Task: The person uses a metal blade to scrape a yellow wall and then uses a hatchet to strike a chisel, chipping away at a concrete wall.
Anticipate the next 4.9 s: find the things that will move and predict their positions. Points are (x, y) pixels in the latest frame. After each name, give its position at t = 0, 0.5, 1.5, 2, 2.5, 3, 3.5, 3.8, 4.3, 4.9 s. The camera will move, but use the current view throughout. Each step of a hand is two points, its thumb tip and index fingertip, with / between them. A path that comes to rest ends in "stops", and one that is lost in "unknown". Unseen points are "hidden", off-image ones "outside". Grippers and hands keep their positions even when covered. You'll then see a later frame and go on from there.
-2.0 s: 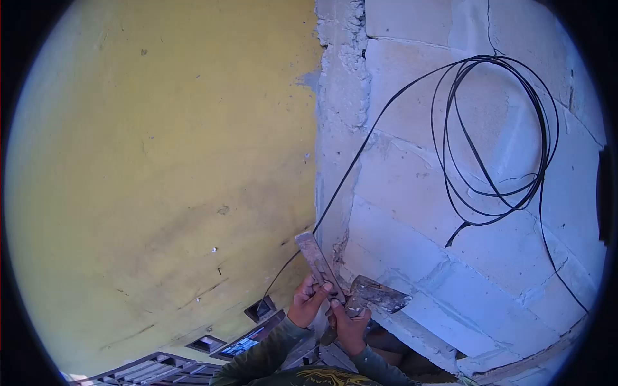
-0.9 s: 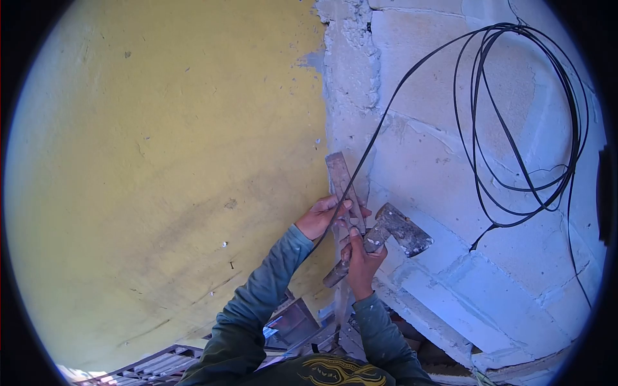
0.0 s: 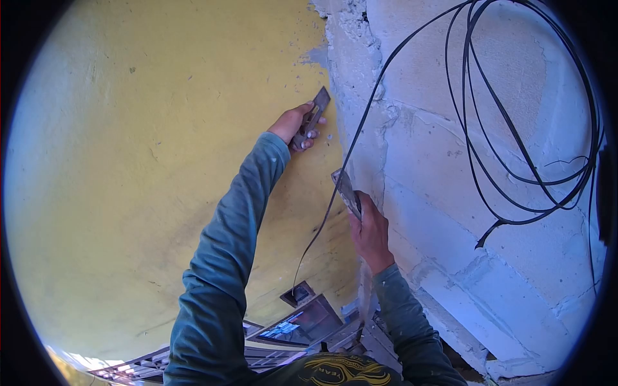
flat slotted metal blade: (311, 118) (317, 121) (332, 105) (321, 96) (312, 98) (315, 103) (310, 103) (315, 100) (315, 106) (323, 111)
hatchet with wooden handle: (350, 197) (341, 190) (398, 219) (325, 165) (286, 144) (287, 148) (280, 156) (290, 142) (294, 150) (307, 161)
left hand: (309, 103)/(322, 120) (316, 108)/(326, 120) (323, 99)/(338, 92) (309, 94)/(317, 85) (301, 106)/(307, 88) (305, 107)/(315, 87) (303, 99)/(309, 84) (305, 99)/(310, 83) (314, 110)/(317, 90) (309, 111)/(316, 93)
right hand: (353, 210)/(359, 193) (345, 198)/(350, 179) (385, 224)/(385, 205) (321, 177)/(325, 156) (294, 155)/(299, 123) (298, 160)/(307, 131) (292, 171)/(299, 139) (304, 153)/(317, 129) (306, 164)/(320, 142) (322, 169)/(329, 143)

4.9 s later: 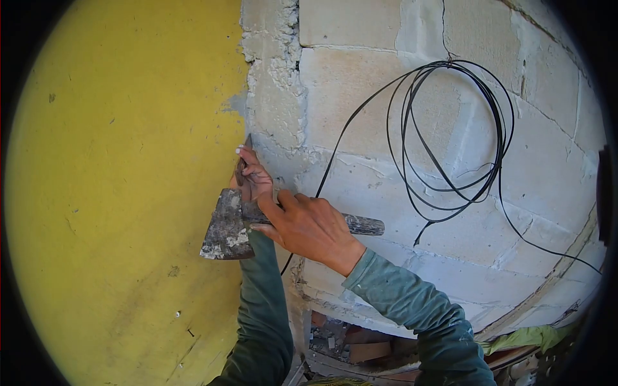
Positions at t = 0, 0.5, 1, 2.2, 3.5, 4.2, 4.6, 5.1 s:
flat slotted metal blade: (242, 162) (229, 144) (235, 138) (245, 148) (283, 227) (288, 222) stops
hatchet with wooden handle: (251, 218) (234, 225) (248, 194) (266, 215) (347, 294) (346, 275) (335, 265) (324, 267)
left hand: (227, 163)/(235, 143) (224, 142)/(226, 126) (221, 142)/(228, 119) (227, 154)/(238, 141) (276, 211)/(283, 221) (277, 207)/(286, 217) stops
right hand: (267, 224)/(272, 197) (256, 239)/(258, 205) (263, 202)/(272, 173) (280, 229)/(284, 197) (344, 297)/(333, 295) (342, 276)/(331, 268) (332, 265)/(322, 261) (315, 266)/(309, 263)

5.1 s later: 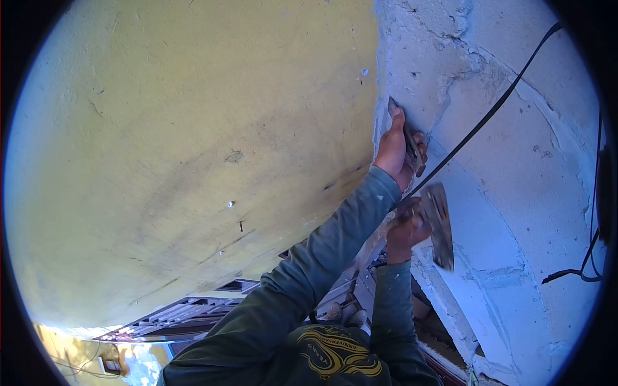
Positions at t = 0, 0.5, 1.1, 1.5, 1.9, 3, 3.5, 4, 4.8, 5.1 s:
flat slotted metal blade: (408, 135) (408, 132) (416, 135) (421, 135) (421, 137) (414, 150) stops
hatchet with wooden handle: (428, 218) (429, 203) (439, 203) (442, 199) (447, 202) (457, 243) (430, 209) (441, 227) (435, 215) (436, 214)
left hand: (399, 111)/(409, 128) (398, 106)/(413, 126) (421, 126)/(420, 144) (427, 126)/(426, 143) (424, 125)/(424, 142) (416, 138)/(417, 156) (417, 138)/(422, 156) (419, 138)/(423, 155) (417, 138)/(420, 157) (416, 143)/(417, 161)
right hand: (418, 214)/(413, 203) (420, 200)/(409, 199) (431, 201)/(419, 199) (443, 210)/(426, 201) (442, 203)/(426, 198) (454, 248)/(431, 228) (429, 215)/(417, 207) (428, 219)/(421, 210) (422, 220)/(414, 212) (428, 220)/(417, 218)

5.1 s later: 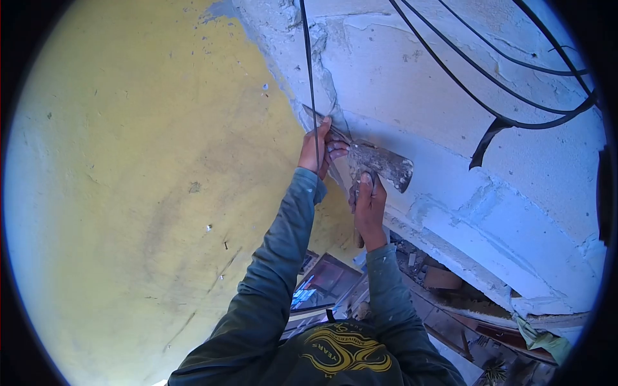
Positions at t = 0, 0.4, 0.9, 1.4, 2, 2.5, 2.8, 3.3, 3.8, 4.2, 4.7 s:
flat slotted metal blade: (328, 126) (324, 123) (323, 122) (322, 119) (325, 119) (323, 118) (331, 133) (316, 122) (314, 120) (312, 120) (302, 150)
hatchet with wooden handle: (372, 171) (389, 182) (376, 179) (364, 165) (375, 167) (365, 157) (387, 181) (381, 183) (357, 173) (356, 174) (369, 191)
left hand: (327, 120)/(338, 135) (320, 113)/(326, 130) (317, 114)/(329, 126) (316, 108)/(327, 122) (319, 112)/(332, 125) (319, 102)/(331, 115) (327, 125)/(335, 141) (310, 113)/(321, 129) (306, 110)/(317, 125) (309, 112)/(315, 127) (306, 144)/(304, 155)
right hand: (364, 179)/(356, 182) (383, 185)/(369, 192) (356, 176)/(350, 176) (351, 168)/(345, 172) (363, 169)/(354, 172) (360, 157)/(353, 160) (379, 185)/(365, 195) (376, 187)/(359, 195) (343, 175)/(339, 177) (343, 173)/(335, 178) (359, 198)/(352, 204)

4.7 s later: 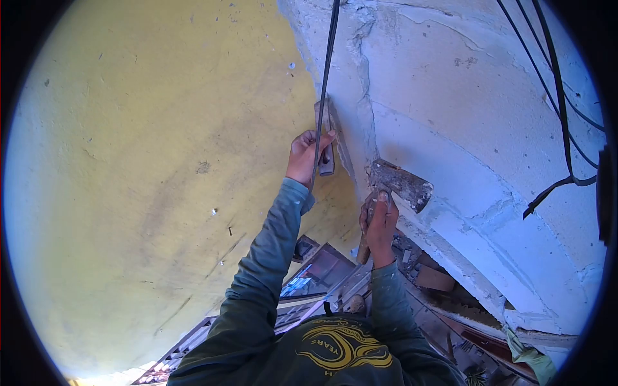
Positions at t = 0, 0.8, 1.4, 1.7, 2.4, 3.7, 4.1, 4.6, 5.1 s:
flat slotted metal blade: (324, 138) (313, 103) (299, 128) (308, 124) (305, 120) (350, 149) (354, 130) (355, 122) (355, 121)
hatchet with wooden handle: (390, 189) (410, 200) (408, 200) (394, 197) (379, 215) (399, 215) (405, 213) (401, 208) (391, 172)
left hand: (330, 132)/(326, 143) (310, 109)/(307, 109) (298, 132)/(296, 129) (303, 132)/(299, 126) (300, 126)/(298, 120) (344, 144)/(349, 143) (343, 127)/(353, 128) (345, 121)/(352, 118) (344, 117)/(353, 117)
right hand: (380, 195)/(371, 200) (406, 205)/(392, 214) (406, 204)/(390, 215) (392, 202)/(378, 214) (376, 222)/(365, 232) (395, 219)/(381, 228) (401, 215)/(387, 224) (394, 212)/(382, 216) (381, 175)/(374, 181)

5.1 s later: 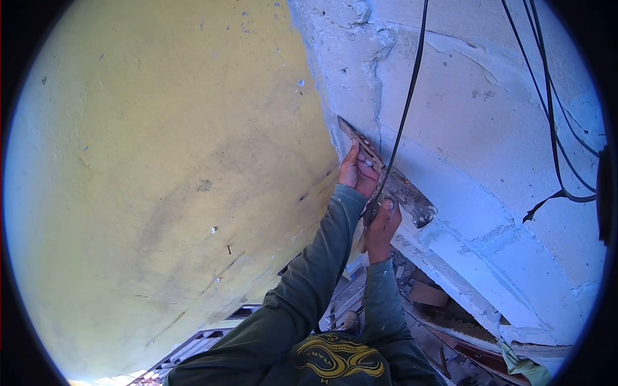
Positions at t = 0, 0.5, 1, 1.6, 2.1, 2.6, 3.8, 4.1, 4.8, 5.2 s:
flat slotted metal blade: (362, 144) (362, 144) (362, 144) (361, 144) (361, 142) (361, 142) (362, 137) (362, 137) (363, 137) (374, 155)
hatchet with wooden handle: (398, 198) (409, 222) (402, 207) (400, 203) (396, 196) (393, 193) (400, 186) (407, 189) (407, 200) (419, 208)
left hand: (351, 139)/(360, 139) (352, 140)/(360, 143) (354, 141)/(363, 145) (353, 141)/(359, 145) (351, 136)/(360, 141) (366, 140)/(366, 156) (367, 129)/(366, 145) (369, 129)/(367, 145) (368, 130)/(366, 145) (380, 151)/(378, 164)
right hand: (389, 201)/(379, 205) (400, 220)/(382, 221) (390, 204)/(376, 208) (389, 197)/(377, 201) (387, 198)/(377, 203) (382, 193)/(373, 199) (396, 188)/(383, 195) (403, 193)/(386, 198) (403, 200)/(387, 205) (413, 211)/(397, 223)

